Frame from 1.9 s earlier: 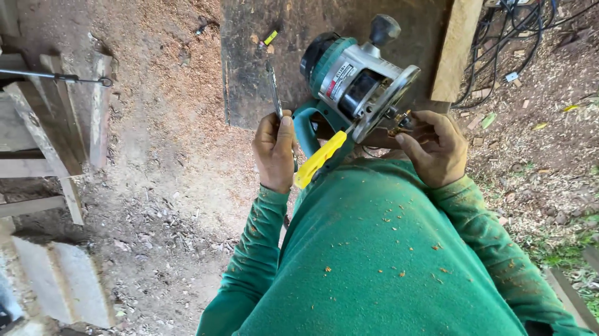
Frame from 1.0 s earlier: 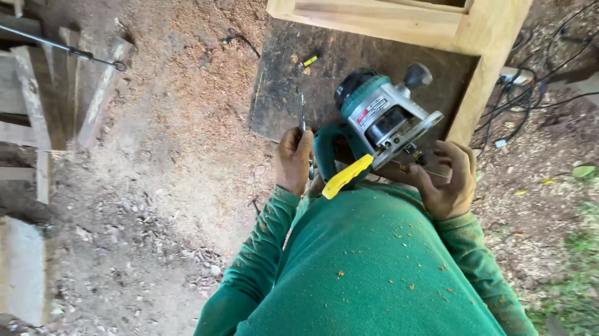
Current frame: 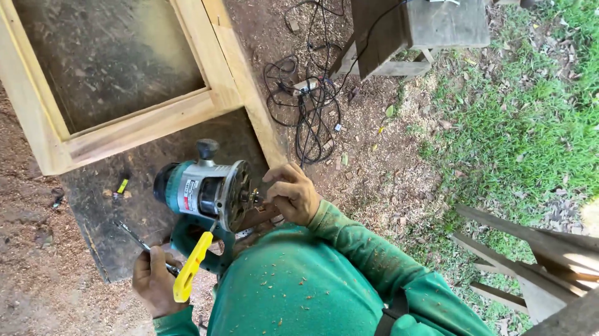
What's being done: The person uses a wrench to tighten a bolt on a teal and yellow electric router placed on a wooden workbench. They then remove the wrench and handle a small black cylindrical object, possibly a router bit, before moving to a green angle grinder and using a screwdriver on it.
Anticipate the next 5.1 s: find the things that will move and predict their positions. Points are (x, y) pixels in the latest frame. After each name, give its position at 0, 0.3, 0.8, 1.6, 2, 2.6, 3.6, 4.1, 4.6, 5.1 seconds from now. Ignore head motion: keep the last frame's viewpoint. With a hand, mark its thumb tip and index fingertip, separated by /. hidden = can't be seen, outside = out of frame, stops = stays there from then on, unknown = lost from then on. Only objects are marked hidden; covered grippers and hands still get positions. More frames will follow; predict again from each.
teal and silver electric router: (201, 191) (201, 191) (201, 191) (206, 202) (210, 203) (190, 214) (151, 255) stops
steel adjustable wrench: (148, 248) (155, 244) (184, 263) (171, 264) (169, 267) (171, 264) (165, 261) (170, 269) (175, 276) (168, 279)
yellow-handled screwdriver: (197, 256) (197, 256) (197, 256) (197, 256) (197, 256) (197, 256) (197, 256) (204, 272) (125, 256) (153, 204)
router bit with dark collet: (256, 198) (258, 199) (265, 200) (280, 194) (287, 192) hidden (264, 195) (255, 209) (243, 228) (243, 228)
left hand: (152, 250)/(160, 249) (160, 247)/(169, 243) (173, 255)/(180, 260) (174, 265)/(181, 259) (173, 267)/(184, 265) (175, 264)/(185, 263) (173, 264)/(170, 257) (182, 272)/(181, 266) (186, 276)/(185, 270) (179, 279)/(176, 273)
right hand: (276, 197)/(271, 201) (271, 206)/(266, 210) (278, 196)/(269, 186) (264, 203)/(272, 190) (269, 188)/(276, 186) (261, 197)/(266, 186) (255, 210)/(257, 184) (213, 262)/(206, 254) (150, 263)/(137, 254) (153, 196)/(139, 198)

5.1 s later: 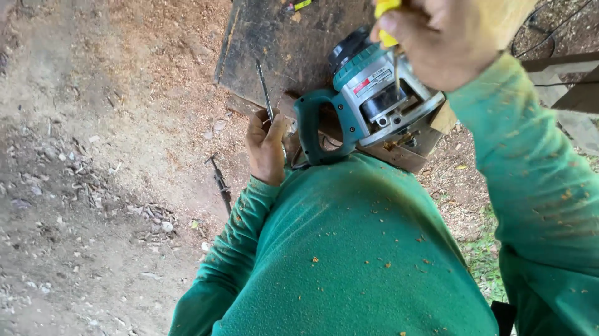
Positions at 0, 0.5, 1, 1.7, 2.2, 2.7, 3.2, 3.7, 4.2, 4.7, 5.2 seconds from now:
teal and silver electric router: (376, 86) (376, 86) (376, 86) (376, 86) (376, 86) (376, 86) (376, 86) (376, 86) (376, 86) (392, 99) (381, 87)
steel adjustable wrench: (270, 110) (271, 106) (295, 87) (315, 58) (321, 56) (293, 62) (263, 69) (239, 44) (240, 56) (308, 23) (323, 101)
yellow-handled screwdriver: (390, 33) (372, 72) (372, 86) (366, 73) (366, 78) (368, 82) (369, 87) (375, 84) (374, 85) (378, 86) (385, 63)
left hand: (278, 119)/(278, 111) (280, 114)/(279, 107) (296, 104)/(290, 69) (305, 83)/(314, 36) (308, 86)/(328, 30) (307, 96)/(302, 103) (256, 53)/(266, 37) outside/(241, 23) (231, 19)/(232, 12) (310, 56)/(303, 24) (304, 102)/(336, 103)
right hand: (388, 23)/(378, 11) (377, 82)/(372, 70) (376, 91)/(377, 92) (368, 79)/(376, 82) (365, 80)/(373, 83) (372, 84)/(382, 85) (374, 89)/(380, 90) (381, 86)/(386, 84) (382, 89)/(387, 88) (379, 91)/(380, 79) (385, 79)/(393, 60)

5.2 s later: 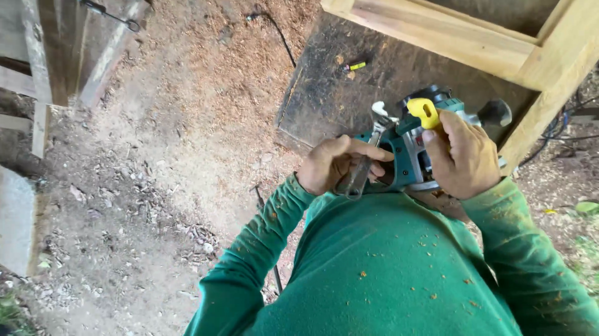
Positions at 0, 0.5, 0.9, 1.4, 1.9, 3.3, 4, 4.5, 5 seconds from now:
teal and silver electric router: (423, 147) (425, 147) (425, 151) (424, 141) (416, 148) (467, 143) stops
steel adjustable wrench: (369, 151) (362, 108) (302, 55) (348, 76) hidden (320, 124) (355, 103) (380, 110) (380, 110)
yellow-handled screwdriver: (429, 121) (430, 125) (432, 126) (438, 117) (434, 127) (384, 114) stops
router bit with dark collet: (450, 196) (450, 196) (450, 196) (450, 196) (450, 196) (452, 194) (471, 218) (465, 216) (457, 213)
left hand: (351, 151)/(380, 154) (348, 119)/(357, 124) (328, 88)/(336, 84) (346, 86)/(340, 72) (345, 73)/(352, 65) (326, 114)/(331, 130) (354, 113)/(346, 106) (443, 222)/(469, 189) (449, 221)/(467, 204)
right hand: (427, 138)/(436, 123) (421, 135)/(433, 125) (425, 134)/(435, 134) (431, 131)/(432, 125) (422, 137)/(424, 131) (460, 200)/(462, 201) (476, 228)/(483, 214) (464, 234)/(472, 207) (453, 234)/(462, 203)

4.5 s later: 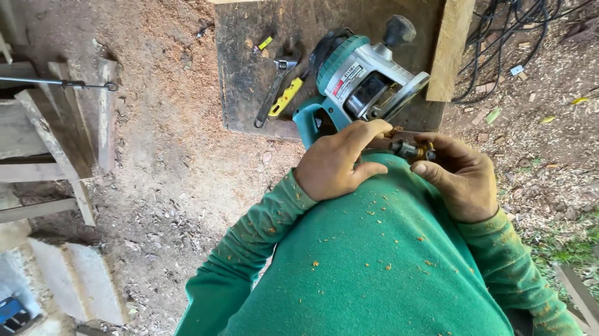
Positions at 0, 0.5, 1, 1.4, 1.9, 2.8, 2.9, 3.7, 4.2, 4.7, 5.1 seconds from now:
router bit with dark collet: (414, 150) (399, 153) (399, 152) (400, 159) (394, 161) (403, 165) (402, 167) (397, 175) (397, 181) (397, 180) (404, 169)
left hand: (383, 170)/(388, 127) (390, 165)/(397, 142) (387, 165)/(389, 141) (389, 165)/(387, 155) (387, 173)/(389, 150) (390, 170)/(390, 160) (389, 173)/(387, 162) (390, 184)/(392, 161) (396, 190)/(396, 166) (399, 190)/(396, 167) (396, 184)/(398, 158)
right hand: (416, 171)/(417, 138) (405, 175)/(406, 139) (405, 175)/(405, 140) (393, 181)/(398, 150) (401, 179)/(399, 152) (409, 180)/(399, 150) (406, 181)/(398, 152) (404, 194)/(403, 168) (414, 187)/(407, 174) (414, 193)/(405, 174) (431, 171)/(412, 160)

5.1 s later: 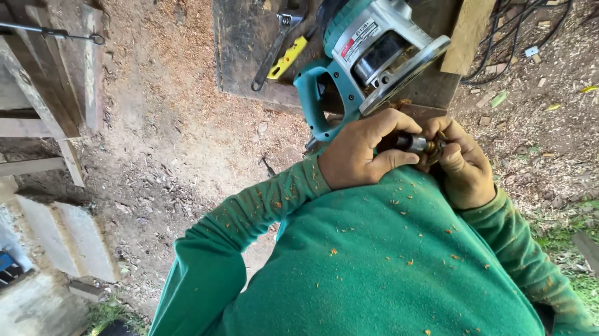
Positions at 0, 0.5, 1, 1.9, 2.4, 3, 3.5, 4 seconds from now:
router bit with dark collet: (419, 144) (424, 138) (427, 146) (418, 133) (420, 126) (419, 121) (421, 127) (429, 130)
left hand: (411, 159)/(416, 130) (413, 144)/(419, 124) (419, 154)/(415, 136) (428, 155)/(432, 119) (427, 140)/(434, 108) (407, 106)/(413, 98) (420, 139)/(426, 111) (424, 144)/(429, 117)
right hand: (451, 145)/(428, 134) (458, 134)/(419, 128) (460, 133)/(409, 136) (442, 118)/(405, 123) (430, 123)/(399, 115) (440, 142)/(436, 112) (452, 131)/(437, 112) (453, 119)/(426, 108)

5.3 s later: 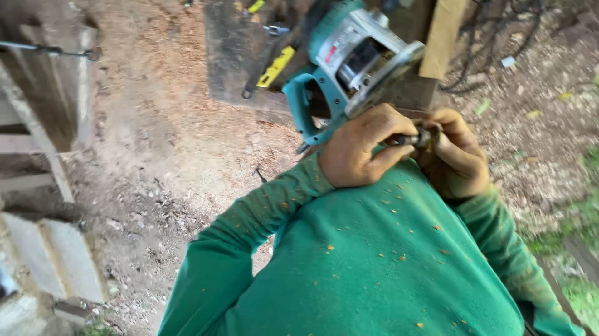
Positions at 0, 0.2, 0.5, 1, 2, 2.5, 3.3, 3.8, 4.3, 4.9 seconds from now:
yellow-handled screwdriver: (283, 60) (283, 60) (283, 60) (306, 75) (383, 123) (387, 132) (387, 138) (392, 132) (379, 130) (387, 128)
router bit with dark collet: (416, 139) (428, 145) (426, 135) (460, 112) (459, 99) (462, 105) (465, 113) (475, 100) (456, 108) (467, 101)
left hand: (411, 151)/(416, 135) (416, 158)/(424, 139) (415, 147)/(417, 131) (301, 43)/(290, 31) (347, 148)/(378, 119) (352, 156)/(383, 128) (359, 156)/(392, 130) (364, 159)/(398, 125) (350, 152)/(384, 125) (365, 148)/(394, 118)
right hand: (444, 140)/(432, 118) (452, 146)/(424, 122) (447, 139)/(429, 125) (480, 119)/(458, 110) (468, 109)/(460, 87) (434, 121)/(462, 90) (437, 130)/(460, 99) (451, 106)/(473, 87) (423, 128)/(447, 94) (436, 125)/(460, 88)

